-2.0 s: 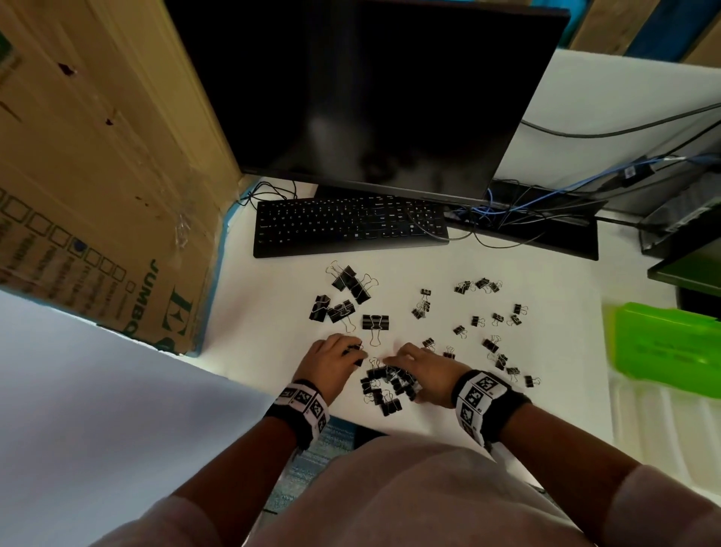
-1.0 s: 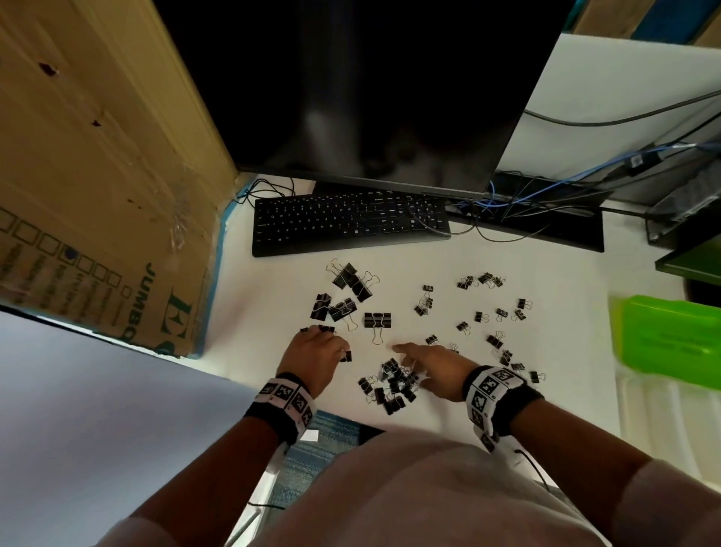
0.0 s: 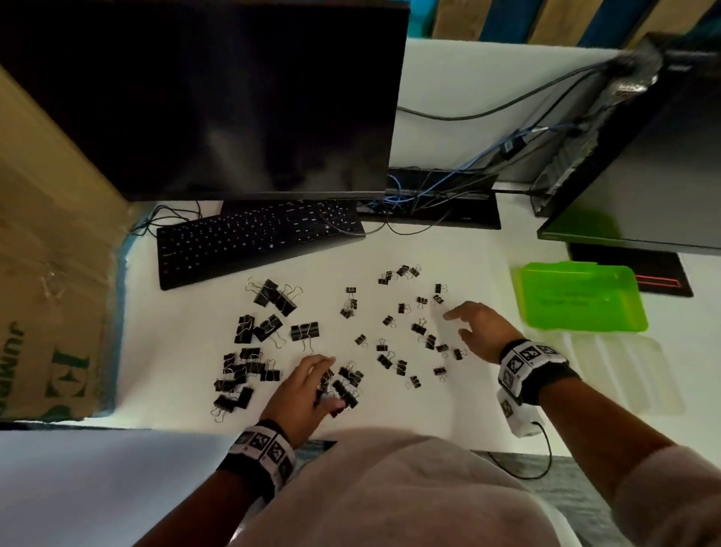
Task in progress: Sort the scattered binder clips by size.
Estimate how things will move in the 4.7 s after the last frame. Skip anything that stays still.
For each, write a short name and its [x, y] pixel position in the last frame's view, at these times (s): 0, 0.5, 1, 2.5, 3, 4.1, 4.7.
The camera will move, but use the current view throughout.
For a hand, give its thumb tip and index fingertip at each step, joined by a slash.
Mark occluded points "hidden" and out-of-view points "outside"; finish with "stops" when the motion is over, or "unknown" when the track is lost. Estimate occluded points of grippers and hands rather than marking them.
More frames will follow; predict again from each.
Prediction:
left hand: [343, 396]/[335, 358] [388, 360]/[388, 355] [423, 327]/[424, 328] [313, 379]/[319, 373] [277, 379]/[307, 353] [306, 354]/[321, 344] [299, 378]/[311, 352]
right hand: [464, 329]/[445, 316] [415, 376]/[399, 375] [439, 345]/[433, 348] [362, 377]/[355, 376] [400, 294]/[386, 297] [409, 286]/[399, 283] [388, 295]/[380, 298]

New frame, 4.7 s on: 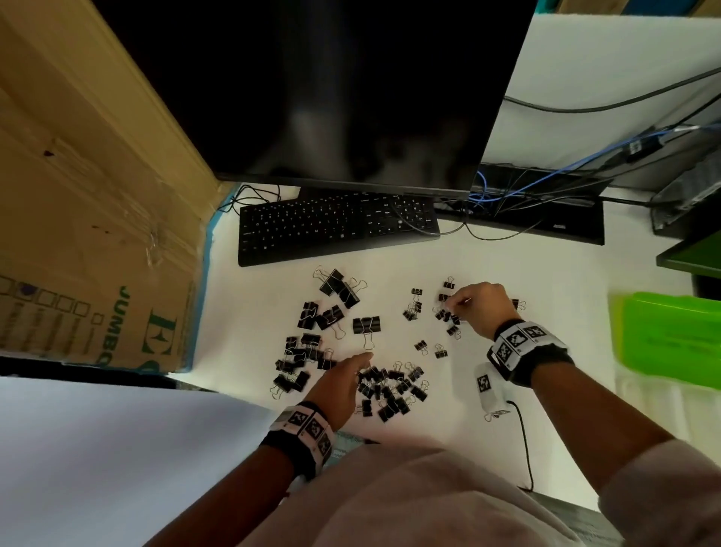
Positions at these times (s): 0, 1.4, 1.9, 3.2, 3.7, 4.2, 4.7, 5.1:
bunch of tiny black binder clips: hidden hidden hidden hidden [461, 337] [475, 321] [470, 319] [481, 328]
left hand: [353, 374]/[369, 350] [355, 373]/[368, 355] [351, 377]/[365, 362] [419, 347]/[432, 293] [428, 322]/[464, 290] [447, 315]/[479, 283] [437, 330]/[453, 279] [466, 362]/[482, 304]
right hand: [457, 304]/[447, 306] [477, 320]/[470, 317] [450, 307]/[427, 300] [482, 422]/[487, 383] [490, 357]/[479, 336] [490, 348]/[485, 309] [478, 343]/[483, 289] [500, 349]/[499, 302]

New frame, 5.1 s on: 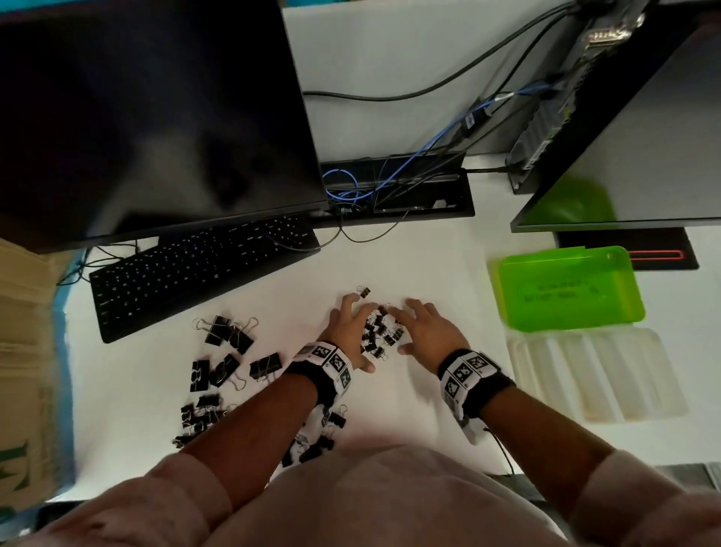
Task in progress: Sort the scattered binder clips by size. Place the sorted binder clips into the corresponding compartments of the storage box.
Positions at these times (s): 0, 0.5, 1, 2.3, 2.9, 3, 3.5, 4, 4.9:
bunch of tiny black binder clips: [381, 332] [381, 346] [427, 346] [545, 384] stops
few tiny black binder clips: hidden hidden hidden [375, 304] [375, 304] [375, 304] [377, 316] [379, 328] [380, 329]
few tiny black binder clips: hidden hidden hidden [377, 341] [377, 341] [377, 341] [377, 341] [455, 354] hidden
left hand: [373, 373]/[376, 308] [373, 352]/[377, 343] [420, 352]/[430, 342] [523, 379]/[567, 347] [383, 386]/[379, 316] [370, 386]/[367, 308] [363, 349]/[390, 298] [386, 340]/[381, 331] [372, 337]/[383, 326]
right hand: [402, 348]/[390, 302] [409, 350]/[402, 343] [450, 355]/[441, 355] [586, 404]/[562, 385] [420, 381]/[385, 357] [412, 368]/[373, 355] [403, 355]/[384, 351] [457, 362]/[450, 349] [508, 382]/[496, 362]

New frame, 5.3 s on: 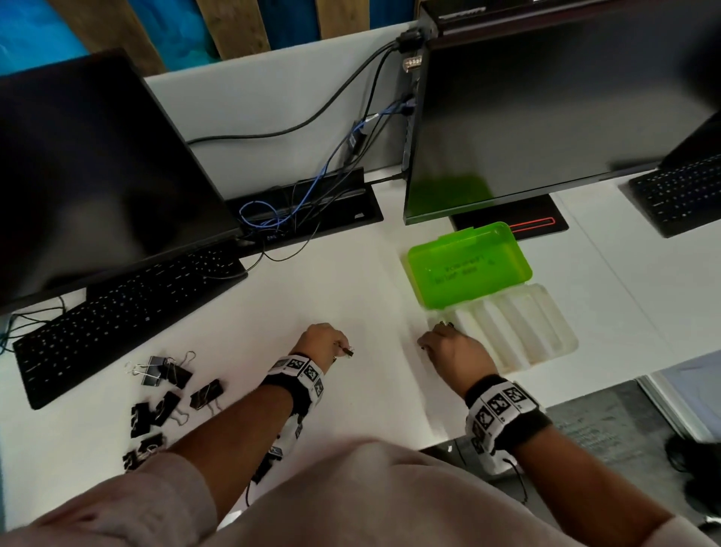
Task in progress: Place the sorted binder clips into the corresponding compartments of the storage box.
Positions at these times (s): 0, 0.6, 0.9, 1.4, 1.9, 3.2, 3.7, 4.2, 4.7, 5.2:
bunch of small black binder clips: [257, 442] [257, 442] [257, 442] [257, 442] [251, 441] [301, 392] [349, 355] [480, 324] [494, 325] [487, 330]
few tiny black binder clips: [345, 351] [455, 339] [462, 335] hidden hidden hidden hidden hidden hidden hidden
left hand: [337, 352]/[345, 348] [450, 340]/[458, 339] [460, 340]/[470, 325] [396, 344]/[420, 313] [272, 453]/[230, 404] [305, 410]/[303, 383] [357, 369]/[352, 352] [487, 339]/[482, 321] [485, 340]/[497, 317] [451, 319]/[460, 304]
right hand: [435, 359]/[424, 352] [495, 354]/[483, 345] [486, 359]/[472, 343] [450, 367]/[435, 358] [304, 446]/[268, 392] [331, 399]/[321, 380] [358, 368]/[357, 355] [479, 339]/[479, 326] [500, 343]/[497, 310] [474, 321]/[465, 311]

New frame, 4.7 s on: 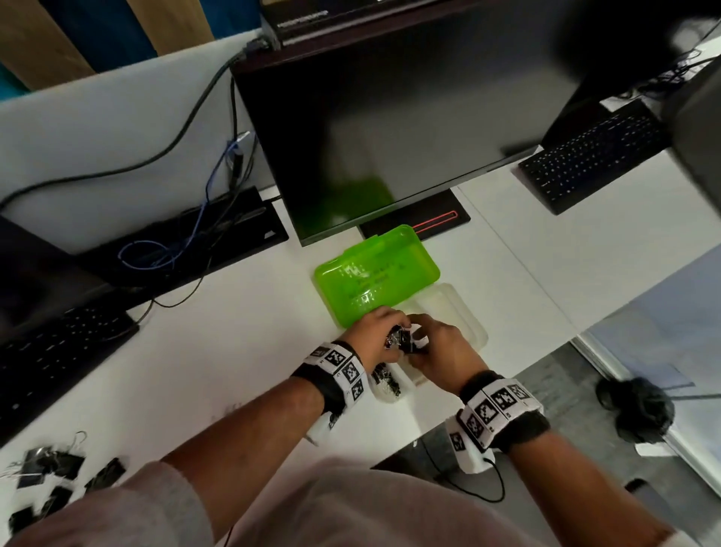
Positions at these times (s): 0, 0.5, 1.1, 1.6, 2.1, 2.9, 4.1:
few small black binder clips: hidden hidden [232, 451] [212, 467] [230, 446] [298, 388] [391, 333]
few small black binder clips: hidden hidden hidden [156, 517] [210, 464] [253, 406] [287, 399]
left hand: [398, 355]/[406, 328] [360, 341]/[367, 323] [184, 504]/[155, 461] [171, 542]/[150, 487] [220, 468]/[212, 455] [257, 413]/[258, 389] [300, 420]/[301, 379]
right hand: [411, 356]/[405, 321] [382, 339]/[374, 329] [260, 458]/[209, 417] [226, 469]/[203, 444] [238, 438]/[227, 439] [309, 394]/[298, 389] [395, 338]/[383, 329]

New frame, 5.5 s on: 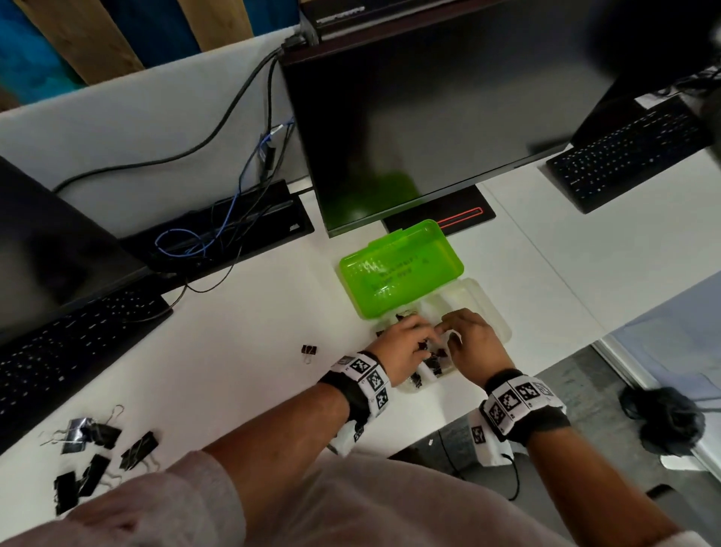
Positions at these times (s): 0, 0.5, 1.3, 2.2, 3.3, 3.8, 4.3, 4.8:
bunch of medium black binder clips: hidden hidden hidden hidden [126, 532] [185, 465] [223, 436] [252, 416]
left hand: [426, 351]/[436, 343] [313, 359]/[317, 352] [407, 343]/[417, 342] [99, 517]/[59, 500] outside/[115, 518] [191, 489]/[182, 445] [217, 458]/[211, 409] [244, 427]/[241, 418]
right hand: [459, 344]/[438, 336] [450, 342]/[429, 332] [449, 347]/[434, 326] [228, 409]/[218, 411] [156, 512]/[116, 521] [192, 460]/[179, 456] [233, 430]/[235, 423] [275, 410]/[274, 417]

